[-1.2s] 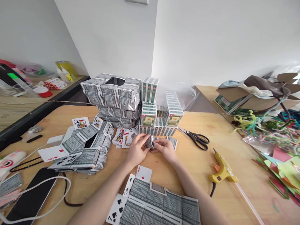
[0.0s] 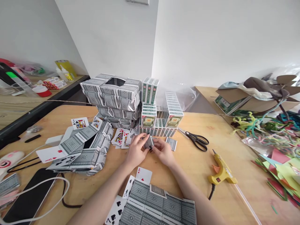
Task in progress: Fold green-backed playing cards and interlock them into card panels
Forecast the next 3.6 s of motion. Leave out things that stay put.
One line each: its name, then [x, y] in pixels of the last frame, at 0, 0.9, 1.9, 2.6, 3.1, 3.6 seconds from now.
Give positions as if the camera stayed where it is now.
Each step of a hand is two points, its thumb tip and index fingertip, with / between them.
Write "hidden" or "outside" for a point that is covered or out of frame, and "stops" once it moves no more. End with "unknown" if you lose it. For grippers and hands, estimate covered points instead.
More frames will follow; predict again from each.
face-up playing card: [132, 136] [132, 136] [130, 134] [134, 141] [135, 139] [137, 139]
left hand: [146, 147]/[150, 135] [140, 140]/[141, 144] [128, 138]/[127, 132] [136, 141]/[131, 132] [137, 142]/[135, 133] [140, 141]/[140, 134]
right hand: [151, 147]/[150, 142] [154, 145]/[156, 141] [158, 141]/[156, 142] [154, 144]/[159, 150] [154, 144]/[156, 149] [154, 143]/[155, 145]

